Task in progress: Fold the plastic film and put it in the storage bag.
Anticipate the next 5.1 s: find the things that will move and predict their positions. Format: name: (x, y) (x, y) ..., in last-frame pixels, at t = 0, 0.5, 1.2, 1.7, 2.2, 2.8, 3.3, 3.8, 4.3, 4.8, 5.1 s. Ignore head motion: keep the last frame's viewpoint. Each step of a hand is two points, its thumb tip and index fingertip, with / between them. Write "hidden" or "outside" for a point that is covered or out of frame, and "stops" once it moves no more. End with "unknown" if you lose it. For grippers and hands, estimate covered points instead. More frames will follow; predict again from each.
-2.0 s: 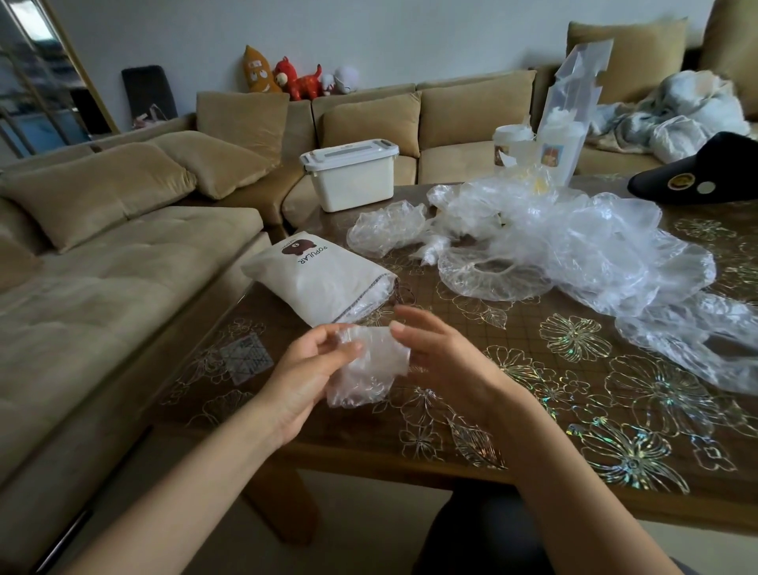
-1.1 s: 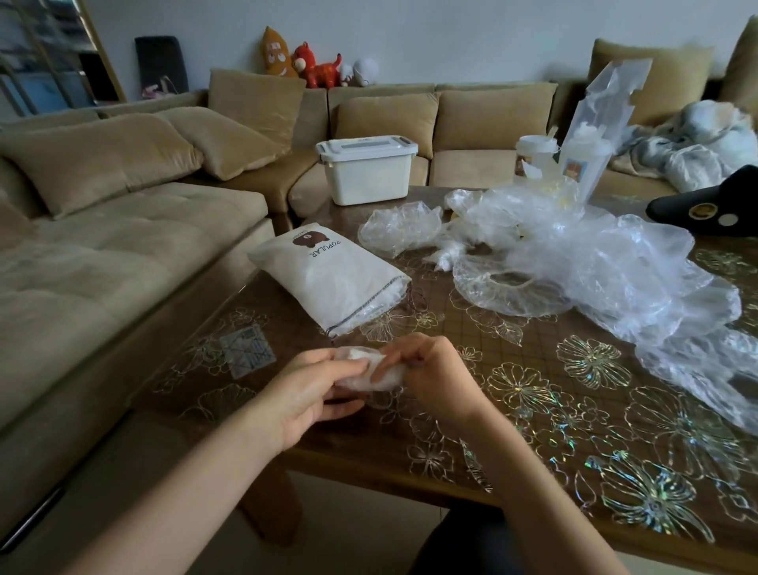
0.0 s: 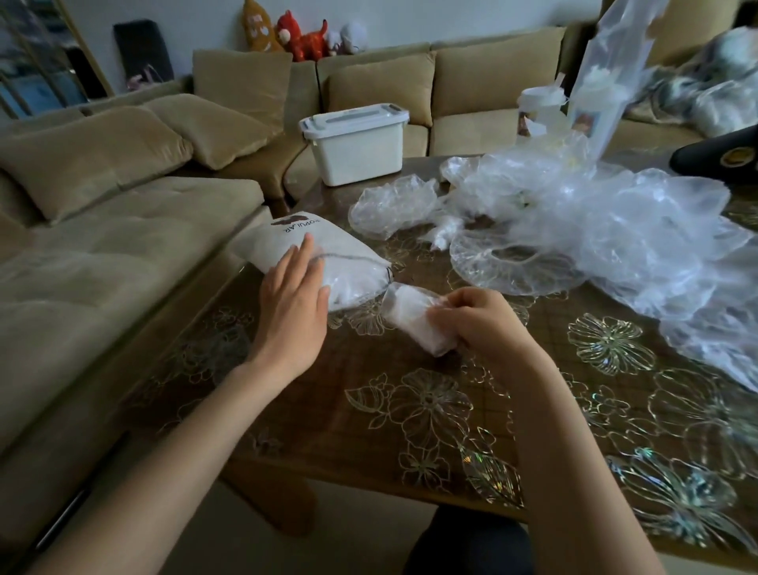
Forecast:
white drawstring storage bag with bear print: (320, 257) (322, 268) (347, 295) (339, 253) (327, 257) stops
clear plastic film cover: (417, 317) (370, 306) hidden hidden hidden hidden hidden hidden hidden hidden hidden
clear plastic film cover: (515, 261) (515, 261) (515, 261) (517, 260) (490, 318) (464, 361) (498, 353) (470, 322) (445, 372) (456, 376) (468, 392)
left hand: (324, 284)/(318, 247) (312, 309)/(348, 250) (365, 385)/(385, 356) (359, 313)/(361, 310) (389, 338)/(388, 290) (366, 340)/(390, 325) (402, 409)/(438, 358) (395, 299)/(412, 304) (377, 344)/(382, 335) (469, 387)/(451, 326) (458, 356)/(448, 308)
right hand: (426, 315)/(431, 314) (387, 303)/(388, 305) (413, 309)/(428, 295) (449, 294)/(466, 285) (419, 350)/(440, 361) (523, 352)/(547, 379) (577, 333)/(557, 313) (594, 287)/(555, 318) (553, 365)/(556, 370) (526, 400)/(547, 366) (578, 370)/(567, 343)

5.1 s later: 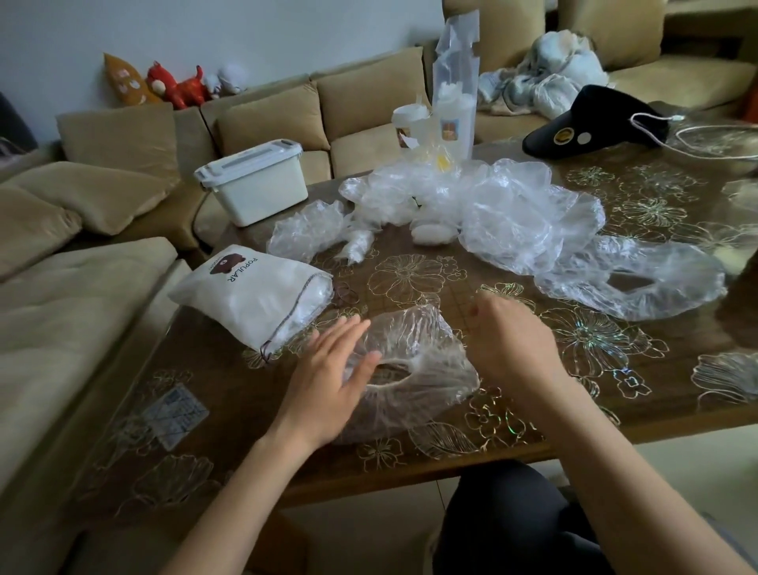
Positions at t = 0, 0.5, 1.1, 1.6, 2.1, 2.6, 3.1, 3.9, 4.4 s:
clear plastic film cover: (397, 372) (382, 374) (377, 377) (369, 373) (375, 353) (371, 353) (367, 355) (376, 352) (384, 355)
left hand: (381, 346)/(369, 309) (370, 365)/(350, 328) (351, 438)/(352, 395) (342, 423)/(344, 403) (315, 383)/(330, 381) (313, 341)/(315, 373) (320, 342)/(319, 319) (351, 378)/(329, 342) (381, 343)/(377, 336)
right hand: (478, 328)/(467, 309) (385, 365)/(390, 311) (411, 387)/(409, 360) (421, 359)/(415, 362) (427, 361)/(419, 354) (416, 318)/(442, 340) (413, 328)/(407, 315) (401, 346)/(426, 306) (466, 297)/(465, 294)

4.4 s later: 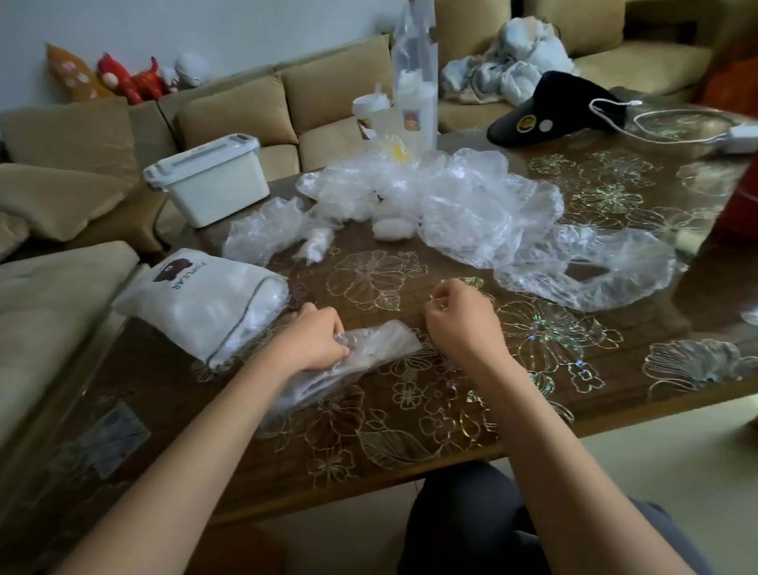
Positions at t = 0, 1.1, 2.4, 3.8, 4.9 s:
clear plastic film cover: (349, 362) (378, 286) (392, 288) (378, 281) (372, 269)
left hand: (348, 348)/(344, 341) (368, 252)/(368, 248) (373, 270)/(371, 261) (375, 274)/(370, 263) (359, 243)/(379, 256)
right hand: (432, 298)/(433, 295) (376, 247)/(373, 251) (390, 256)/(366, 241) (387, 240)/(370, 244) (396, 263)/(377, 265)

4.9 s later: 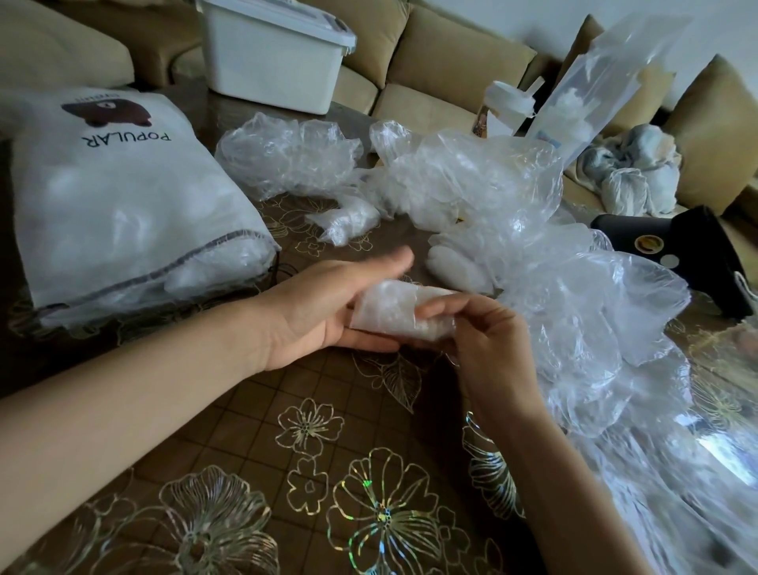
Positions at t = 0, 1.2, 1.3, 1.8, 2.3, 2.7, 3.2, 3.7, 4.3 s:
white drawstring storage bag with bear print: (136, 199) (140, 186) (137, 185) (118, 178) (141, 185) (167, 178) (142, 178) stops
clear plastic film cover: (400, 312) (376, 323) (342, 330) (191, 265) hidden hidden hidden hidden hidden
small crumpled plastic film: (346, 221) (346, 221) (346, 221) (346, 221) (346, 221) (343, 221) (329, 239) (411, 296) (420, 303)
left hand: (412, 266)/(419, 296) (165, 250)/(161, 169) (143, 222)/(159, 164) (98, 190)/(142, 132) (187, 240)/(209, 174) (203, 261)/(205, 188) (306, 249)/(308, 195) (398, 297)/(398, 286) (420, 315)/(396, 308)
right hand: (435, 320)/(417, 319) (405, 332)/(407, 307) (370, 341)/(372, 313) (196, 255)/(209, 252) (208, 228)/(196, 217) (289, 256)/(303, 224) (360, 242)/(345, 239) (436, 303)/(427, 288) (423, 326)/(439, 318)

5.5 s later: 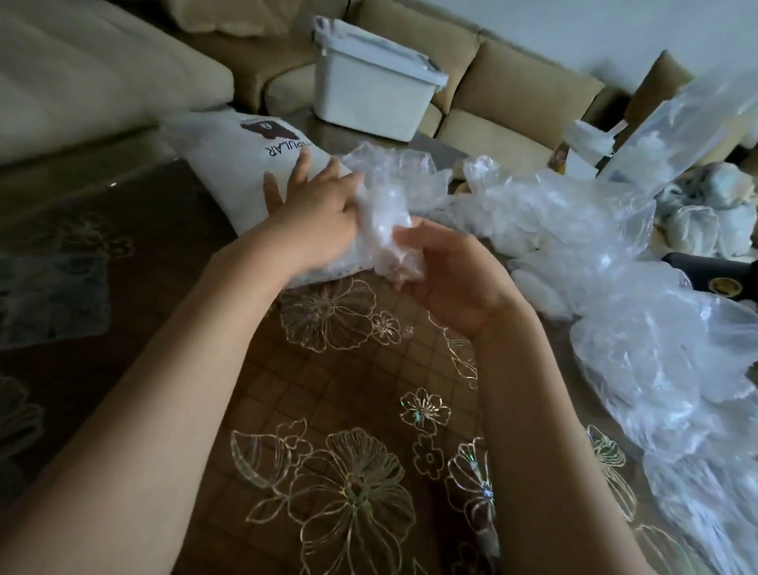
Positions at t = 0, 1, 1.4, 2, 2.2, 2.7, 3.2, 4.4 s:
white drawstring storage bag with bear print: (261, 184) (327, 201) (324, 185) (324, 185) (324, 185) (332, 185) (309, 181) (329, 186)
small rolled plastic film: (540, 294) (540, 294) (526, 288) (466, 272) (462, 275) (464, 283) (364, 248) hidden
left hand: (342, 200)/(363, 165) (393, 278)/(382, 219) (447, 247)/(433, 236) (485, 270)/(473, 268) (471, 267)/(464, 266) (377, 216)/(353, 150) (370, 188)/(370, 156) (466, 261)/(452, 256)
right hand: (381, 243)/(378, 234) (419, 255)/(401, 253) (512, 311)/(515, 301) (492, 291)/(459, 282) (496, 274)/(456, 279) (474, 301)/(457, 287) (372, 253)/(371, 244) (564, 254)/(614, 224)

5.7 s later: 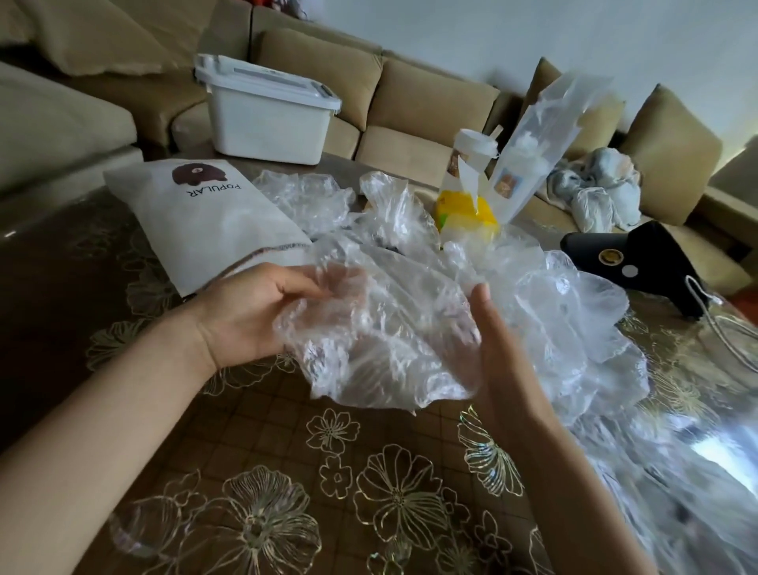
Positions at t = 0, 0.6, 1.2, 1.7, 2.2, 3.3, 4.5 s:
clear plastic film cover: (381, 326) (342, 291) (379, 413) (383, 395) (380, 368) (368, 411) (377, 377)
left hand: (340, 297)/(368, 283) (302, 250)/(322, 253) (368, 319)/(351, 325) (364, 300)/(367, 309) (368, 343)/(365, 317) (358, 404)/(365, 329) (315, 370)/(322, 373)
right hand: (468, 299)/(438, 295) (435, 326)/(417, 360) (426, 345)/(437, 384) (424, 358)/(423, 359) (446, 340)/(437, 348) (381, 408)/(387, 334) (406, 444)/(410, 394)

